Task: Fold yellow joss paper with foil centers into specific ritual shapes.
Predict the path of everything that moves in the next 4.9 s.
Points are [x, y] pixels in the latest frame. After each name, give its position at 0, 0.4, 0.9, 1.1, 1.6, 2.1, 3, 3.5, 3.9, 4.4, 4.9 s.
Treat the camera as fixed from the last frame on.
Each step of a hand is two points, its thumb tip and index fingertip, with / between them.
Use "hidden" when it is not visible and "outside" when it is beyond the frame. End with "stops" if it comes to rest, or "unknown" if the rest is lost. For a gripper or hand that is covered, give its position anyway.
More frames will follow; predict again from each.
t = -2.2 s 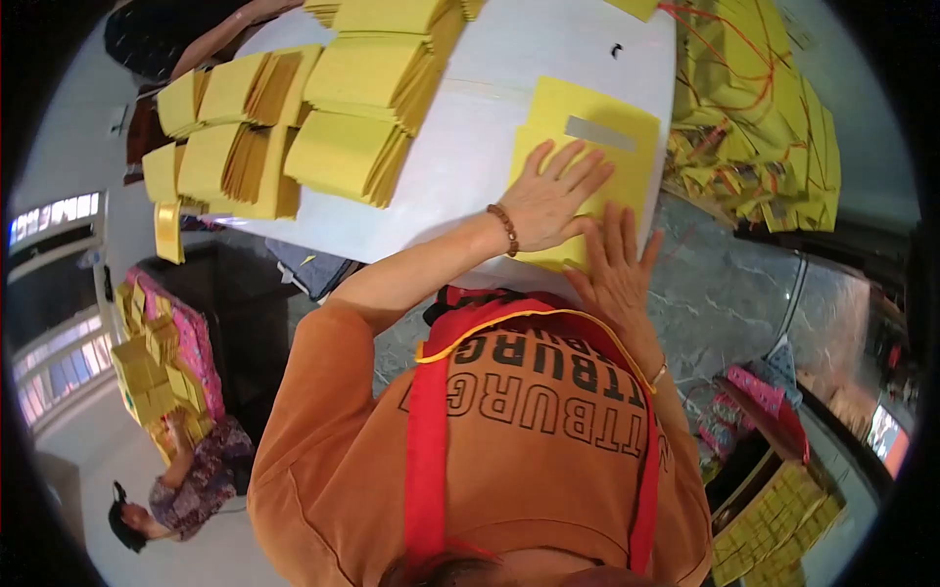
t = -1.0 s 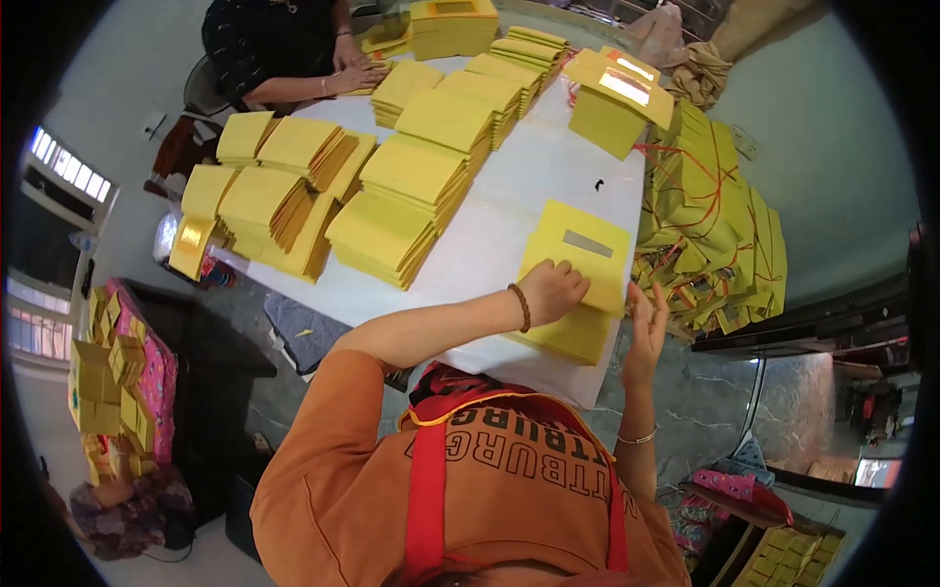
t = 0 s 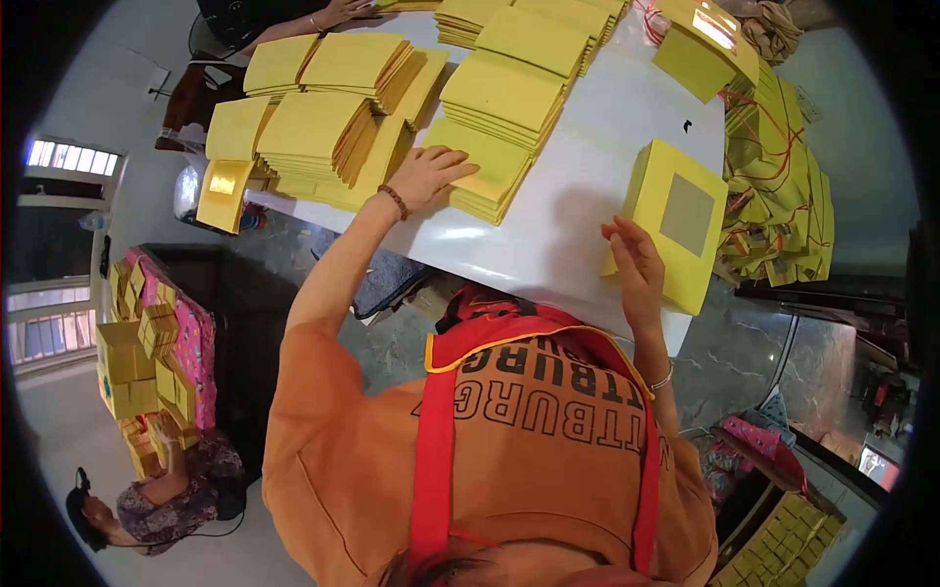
left hand: [453, 184]/[471, 164] [461, 204]/[471, 173] [473, 170]/[471, 155] [493, 164]/[492, 146] [694, 247]/[701, 242] [701, 229]/[691, 221] [691, 218]/[686, 223] [686, 215]/[684, 221] [687, 215]/[684, 220] [680, 212]/[680, 190] [678, 211]/[690, 204]
right hand: [617, 242]/[614, 219] [652, 238]/[653, 219] [727, 276]/[728, 257] [738, 282]/[739, 265] [702, 276]/[701, 261] [688, 272]/[701, 249] [714, 251]/[710, 231] [719, 255]/[728, 235] [704, 246]/[698, 227] [705, 242]/[703, 224] [699, 244]/[694, 225]

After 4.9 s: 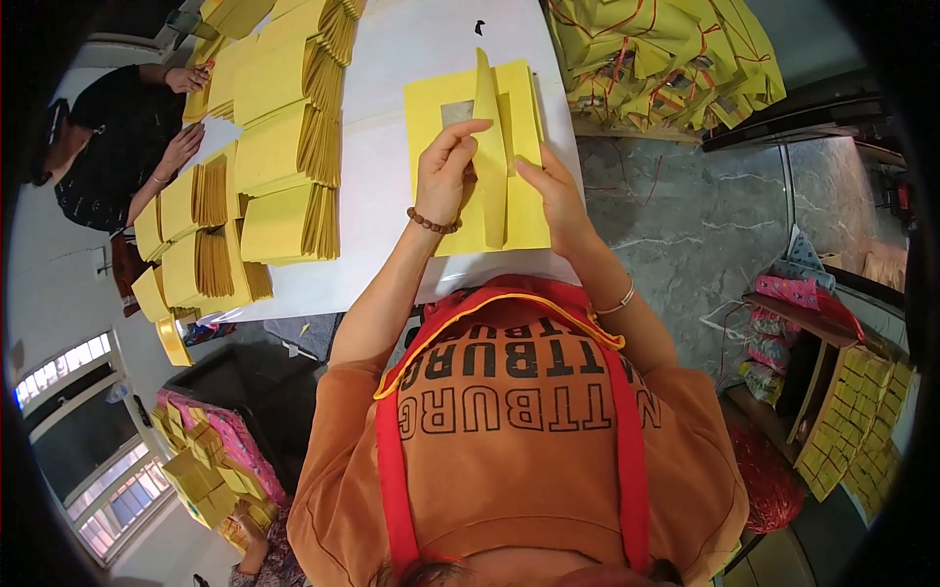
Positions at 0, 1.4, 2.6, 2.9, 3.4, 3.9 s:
left hand: [472, 142]/[485, 124] [493, 139]/[494, 122] [507, 142]/[493, 117] [486, 134]/[481, 109] [512, 146]/[496, 124] [506, 143]/[497, 125]
right hand: [518, 163]/[509, 141] [471, 197]/[511, 138] [476, 205]/[514, 138] unknown

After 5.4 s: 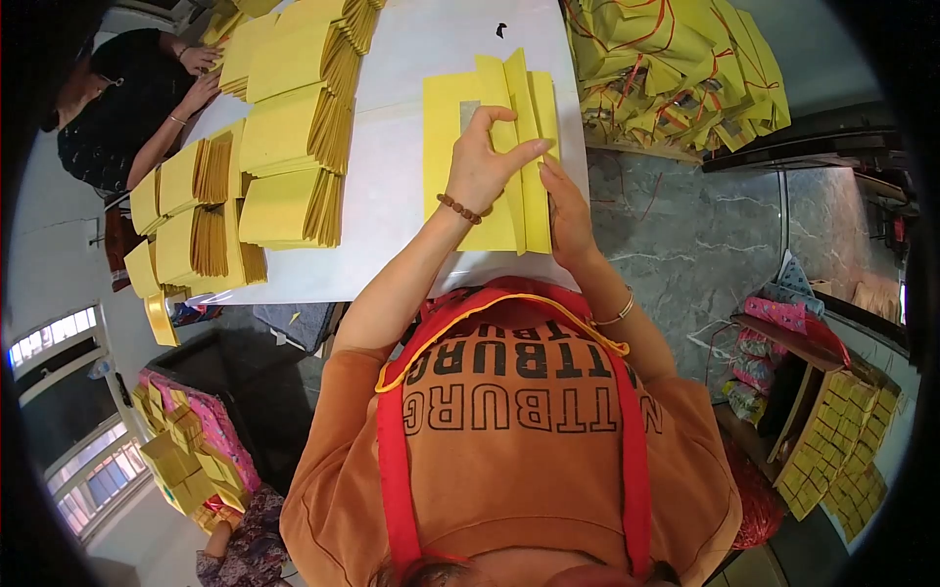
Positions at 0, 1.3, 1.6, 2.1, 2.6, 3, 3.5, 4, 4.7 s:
left hand: [544, 144]/[510, 122] [532, 144]/[509, 119] [528, 142]/[513, 125] [499, 141]/[499, 138] [530, 143]/[519, 133] [525, 143]/[516, 134] [519, 141]/[517, 132] [503, 136]/[504, 119] [524, 143]/[516, 128]

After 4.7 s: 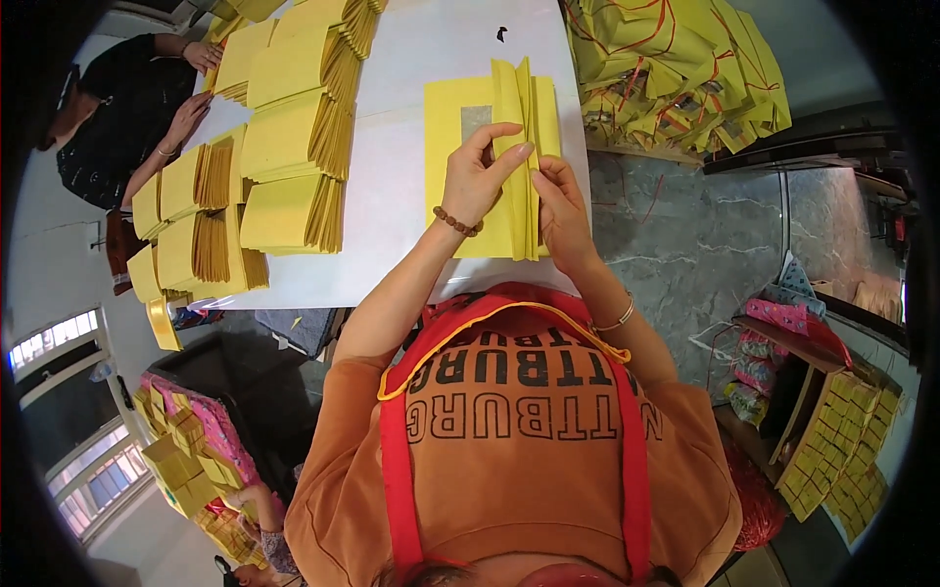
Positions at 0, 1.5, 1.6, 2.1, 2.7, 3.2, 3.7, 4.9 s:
left hand: [525, 148]/[517, 133] [526, 144]/[517, 135] [527, 146]/[517, 134] [511, 146]/[509, 142] [517, 145]/[514, 132] [512, 145]/[513, 137] [501, 145]/[501, 136] [521, 157]/[529, 137]
right hand: [539, 175]/[535, 160] [530, 178]/[528, 162] [527, 179]/[528, 162] [539, 174]/[535, 160] [519, 183]/[528, 161] [531, 177]/[530, 161] [543, 176]/[534, 168] [520, 213]/[541, 169]

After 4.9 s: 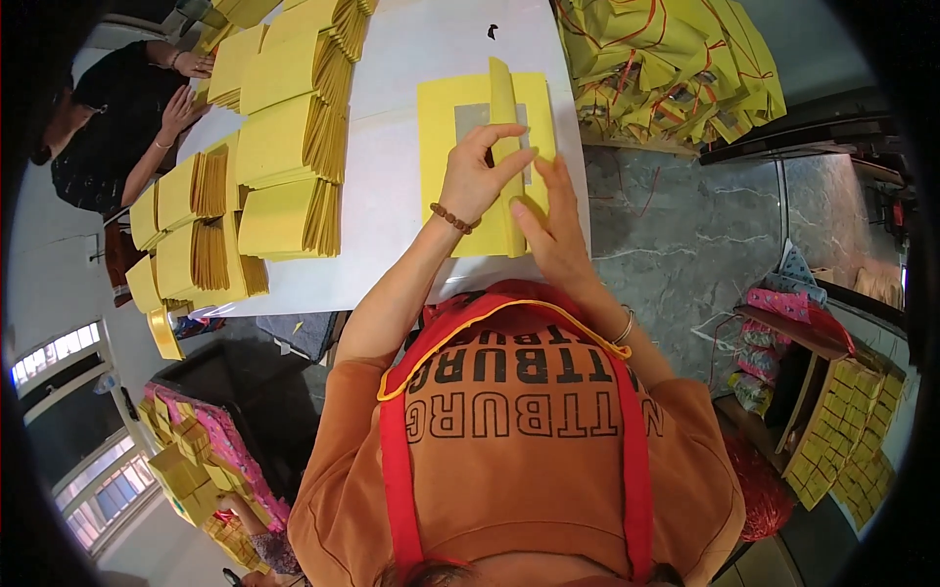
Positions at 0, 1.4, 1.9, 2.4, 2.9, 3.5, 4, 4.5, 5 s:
bundle of yellow joss paper with silver foil: [485, 144] [484, 144] [484, 144] [488, 143] [481, 141] [472, 139] [492, 96] [513, 147] [507, 220]
left hand: [516, 155]/[523, 134] [535, 154]/[520, 139] [510, 151]/[509, 143] [491, 129]/[493, 111] [436, 105]/[415, 43] [394, 140]/[389, 117] [396, 136]/[358, 103] [464, 203]/[489, 172] [462, 252]/[469, 229]
right hand: [517, 211]/[536, 166] [521, 198]/[535, 157] [533, 181]/[552, 135] [527, 165]/[527, 137] [555, 153]/[527, 102] [560, 178]/[554, 147] [566, 144]/[557, 130] [582, 225]/[570, 198] [555, 247]/[547, 225]

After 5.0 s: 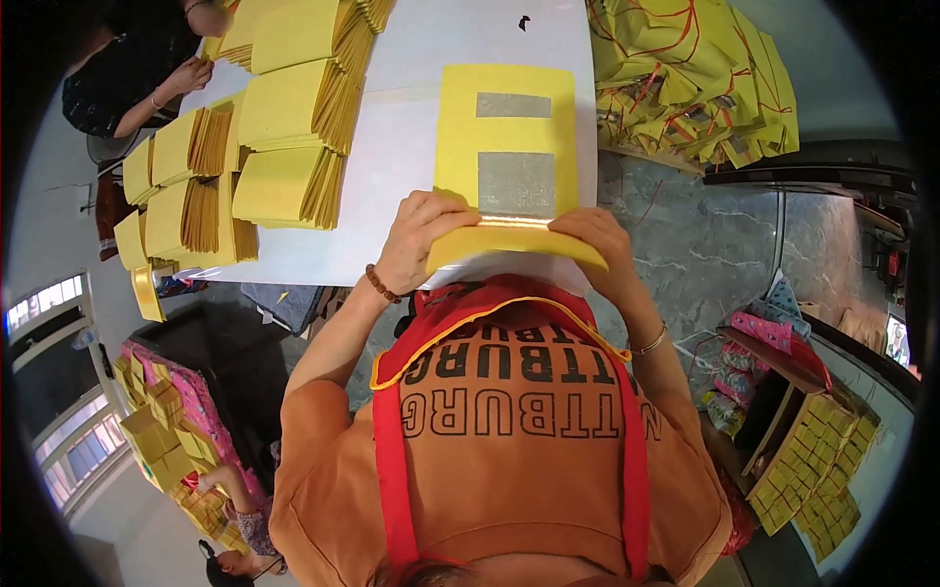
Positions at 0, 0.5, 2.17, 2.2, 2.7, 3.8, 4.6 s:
bundle of yellow joss paper with silver foil: [515, 214] [510, 169] [506, 163] [508, 163] [504, 157] [498, 159] [305, 168]
left hand: [465, 241]/[476, 218] [455, 177]/[455, 178] [516, 195]/[514, 155] [516, 197]/[514, 158] [510, 180]/[494, 123] [492, 167]/[503, 137] [285, 201]/[300, 172]
right hand: [559, 248]/[555, 225] [560, 194]/[588, 161] [506, 208]/[509, 158] [502, 215]/[503, 163] [510, 197]/[508, 151] [631, 161]/[634, 136] [608, 206]/[608, 191]

